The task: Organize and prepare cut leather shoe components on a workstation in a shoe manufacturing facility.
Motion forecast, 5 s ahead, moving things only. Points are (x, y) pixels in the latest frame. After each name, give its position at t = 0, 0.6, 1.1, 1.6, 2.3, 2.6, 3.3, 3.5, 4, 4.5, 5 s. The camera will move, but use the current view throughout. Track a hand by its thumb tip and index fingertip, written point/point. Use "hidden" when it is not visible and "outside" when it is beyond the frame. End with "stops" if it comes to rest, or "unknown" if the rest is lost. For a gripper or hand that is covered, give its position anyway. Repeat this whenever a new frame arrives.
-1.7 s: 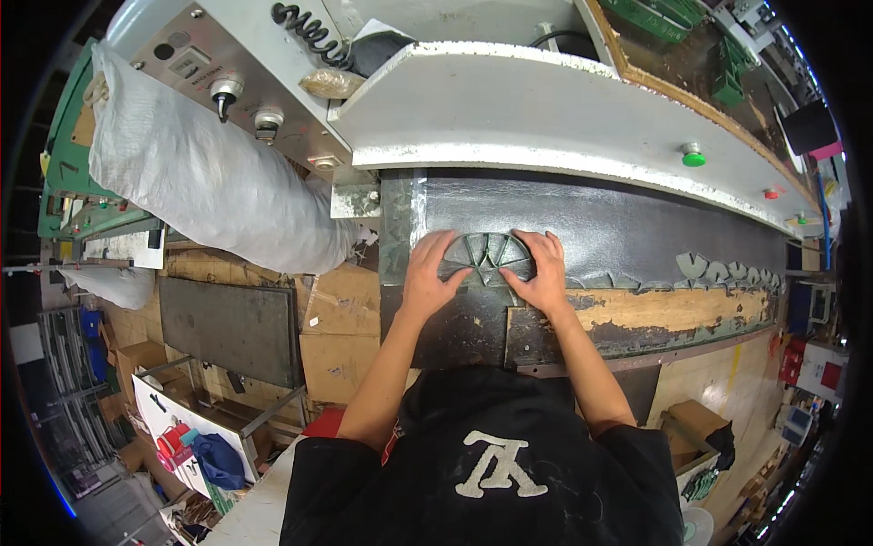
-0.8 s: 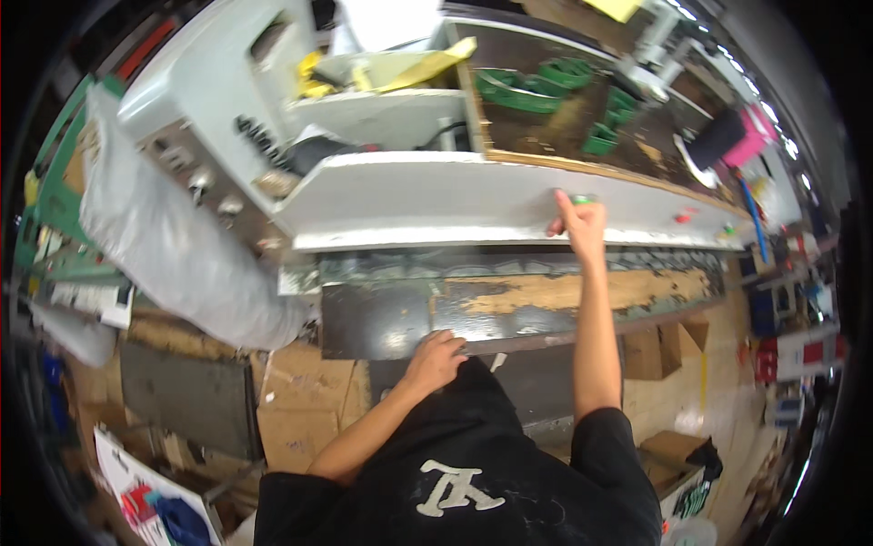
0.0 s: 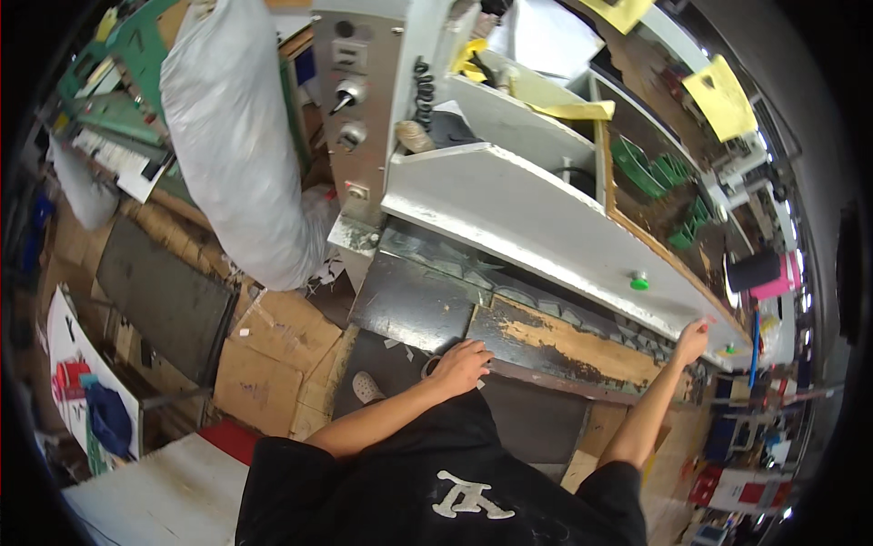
green fan-shaped cutting die: hidden hidden hidden hidden (443, 324) (450, 332) (433, 323) (451, 321) (462, 310) stops
worn sliding cutting board: (532, 334) (532, 334) (551, 333) (548, 339) (538, 408) stops
left hand: (485, 372)/(489, 356) (490, 373)/(494, 356) (489, 374)/(494, 356) (485, 376)/(492, 358) (433, 343)/(429, 307) (433, 348)/(441, 311) (605, 274)/(612, 256) (749, 195)/(750, 187) (755, 145)/(750, 129) (753, 143)/(751, 134) (759, 145)/(759, 128)
right hand: (699, 315)/(695, 327) (534, 352)/(538, 352) (505, 362)/(517, 365) (504, 365)/(517, 371) (447, 347)/(459, 315) (450, 353)/(461, 318) (441, 340)/(452, 307) (450, 337)/(465, 303) (549, 418)/(552, 399) (554, 406)/(551, 392) (564, 398)/(559, 379)

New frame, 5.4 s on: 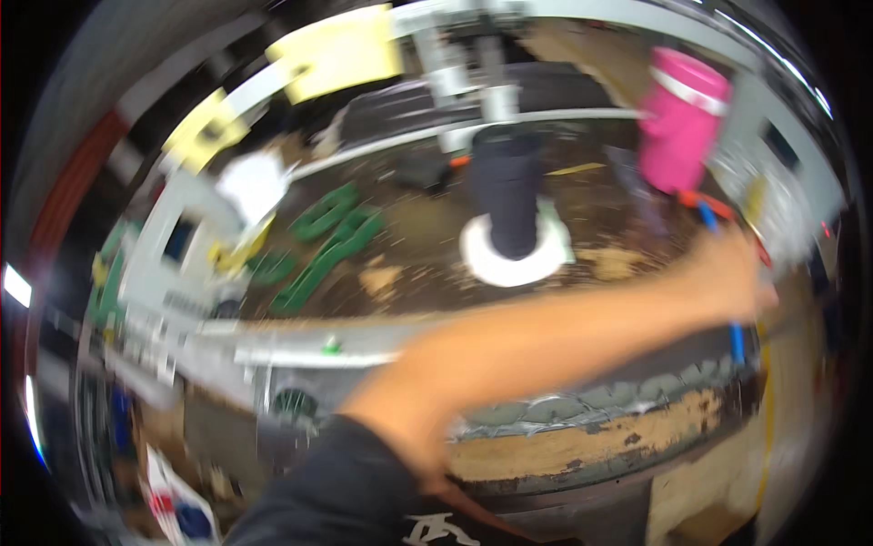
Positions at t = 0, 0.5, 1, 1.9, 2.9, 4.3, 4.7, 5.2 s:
green fan-shaped cutting die: (293, 404) (293, 404) (293, 404) (292, 403) (289, 396) (348, 414) stops
hammer with blue handle and orange head: (718, 239) (674, 311) (301, 441) (205, 398) (287, 197) stops
green curved cutting die: (259, 269) (259, 269) (259, 269) (259, 269) (259, 269) (221, 204) (295, 206) (298, 227)
left hand: (756, 299)/(732, 261) (621, 418)/(655, 324) (290, 465)/(298, 470) (203, 429)/(211, 430) (255, 392)/(249, 379) (241, 209)/(227, 180) (302, 208)/(276, 200) (322, 223)/(311, 181)
right hand: (385, 474)/(388, 460) (406, 470)/(404, 454) (368, 441)/(369, 434) (291, 413)/(292, 394) (285, 410)/(286, 398) (349, 437)/(352, 423) (357, 474)/(355, 461) (345, 449)/(344, 444)

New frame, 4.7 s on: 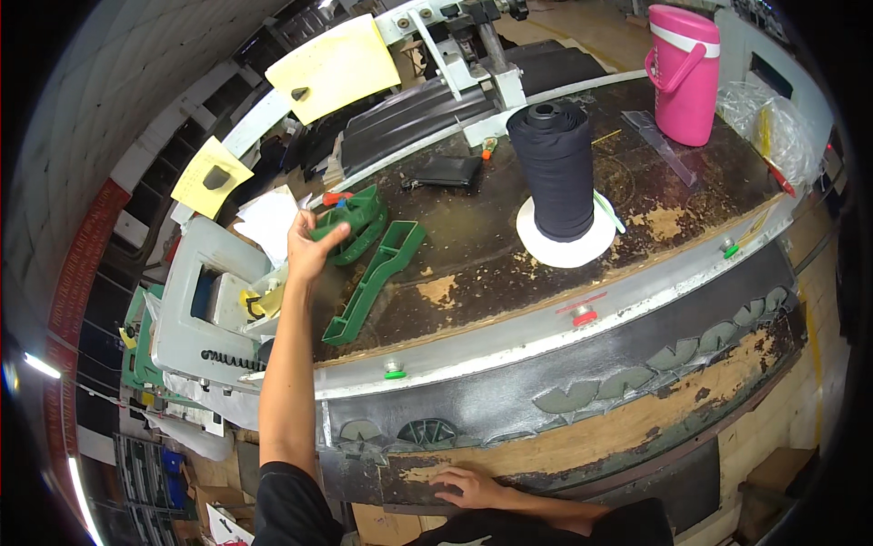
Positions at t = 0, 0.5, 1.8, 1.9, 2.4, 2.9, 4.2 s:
green curved cutting die: (340, 225) (340, 249) outside outside hidden outside hidden
green curved cutting die: (366, 229) (362, 213) hidden hidden hidden outside hidden
long green cutting die: (374, 281) (374, 281) hidden hidden hidden hidden (398, 241)
left hand: (347, 227)/(317, 222) (370, 240)/(350, 200) outside outside outside outside outside
right hand: (437, 496)/(433, 483) (428, 473)/(426, 467) outside outside outside outside (381, 279)/(393, 244)

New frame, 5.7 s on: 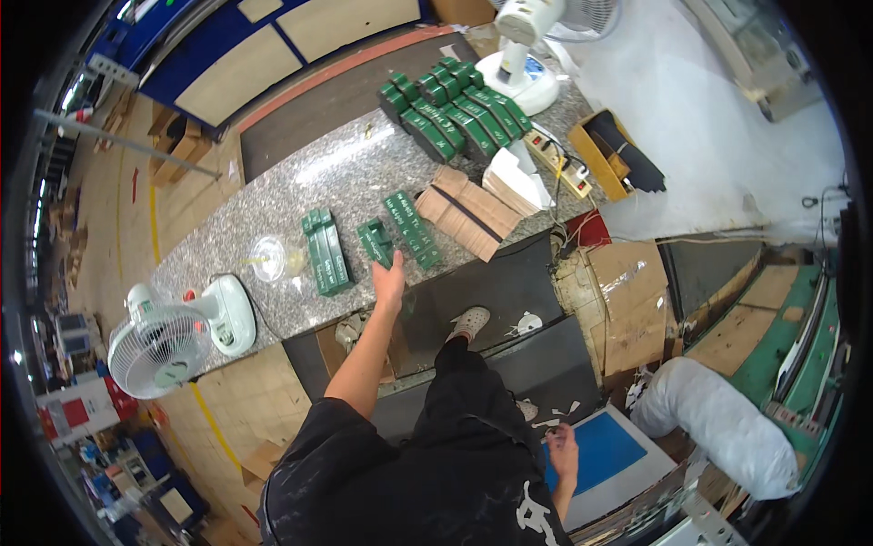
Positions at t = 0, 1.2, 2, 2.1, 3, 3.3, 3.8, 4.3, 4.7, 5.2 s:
long green cutting die: (406, 235) (402, 222) (406, 232) (406, 232) (403, 229) (415, 216) (412, 223) (422, 221) hidden hidden
left hand: (391, 252)/(388, 260) (406, 231)/(401, 231) (403, 221)/(398, 223) (403, 220)/(398, 221) (408, 214)/(400, 215) (416, 209)/(408, 209) (416, 219)/(401, 216) (457, 281)/(451, 277) (479, 326)/(480, 323) (600, 522)/(608, 523)
right hand: (547, 435)/(561, 424) (526, 480)/(530, 475) (557, 456)/(560, 452) (561, 457)/(564, 453) (524, 473)/(528, 468) (523, 476)/(527, 473) (527, 471)/(529, 469) (501, 481)/(502, 480) (506, 490)/(500, 491) outside

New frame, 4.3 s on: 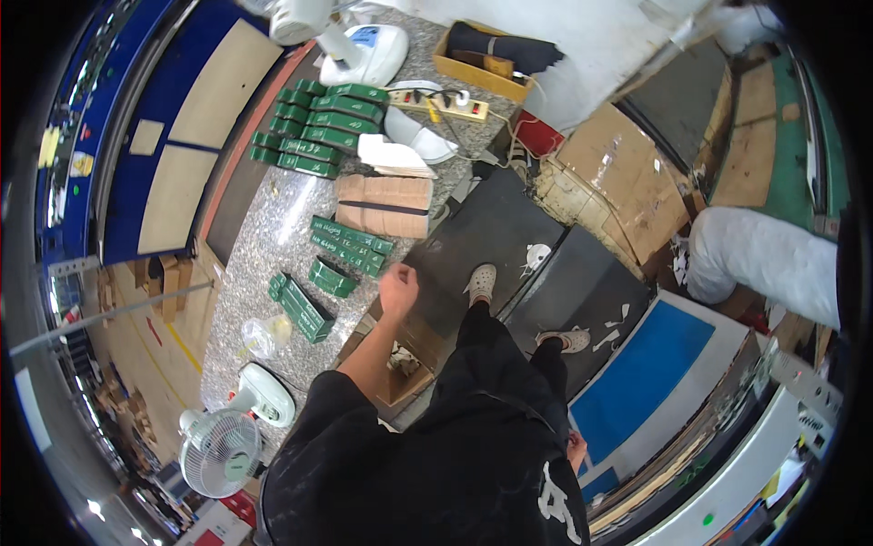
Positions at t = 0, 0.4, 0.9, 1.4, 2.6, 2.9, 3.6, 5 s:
green fan-shaped cutting die: hidden (690, 467) (690, 467) (690, 467) (702, 450) (717, 438) (709, 446) (709, 449)
worn sliding cutting board: hidden (647, 478) (631, 495) (627, 495) (651, 479) stops
left hand: (414, 269)/(408, 267) (465, 294)/(467, 290) (680, 437)/(690, 434) (671, 443)/(675, 435) (751, 399)/(755, 393) (722, 426)/(730, 423) (705, 432)/(720, 426) (705, 426)/(719, 424)
right hand: (564, 430)/(565, 428) (570, 439)/(566, 441) (633, 482)/(632, 484) (664, 470)/(661, 472) (703, 452)/(697, 440) (703, 436)/(698, 444) (690, 444)/(688, 460) (690, 437)/(684, 451)

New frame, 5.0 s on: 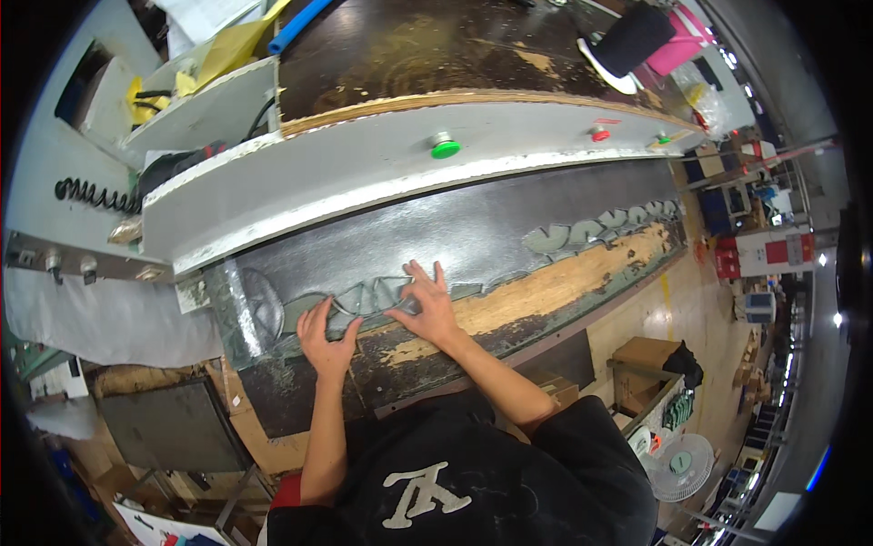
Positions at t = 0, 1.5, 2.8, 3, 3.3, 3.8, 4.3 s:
green fan-shaped cutting die: (371, 295) (372, 297) (363, 270) (348, 241) (348, 241) (359, 279) (366, 292)
worn sliding cutting board: (498, 307) (498, 307) (498, 307) (460, 284) (448, 267) (468, 313) (468, 313)
left hand: (360, 320)/(332, 299) (367, 316)/(337, 296) (363, 318)/(333, 298) (398, 370)/(384, 353) (395, 360)/(381, 342) (366, 302)/(331, 275) (372, 311)/(340, 286)
right hand: (388, 313)/(406, 296) (397, 309)/(414, 293) (387, 288)/(403, 271) (392, 306)/(407, 288) (411, 359)/(411, 333) (393, 298)/(401, 281) (399, 304)/(413, 292)

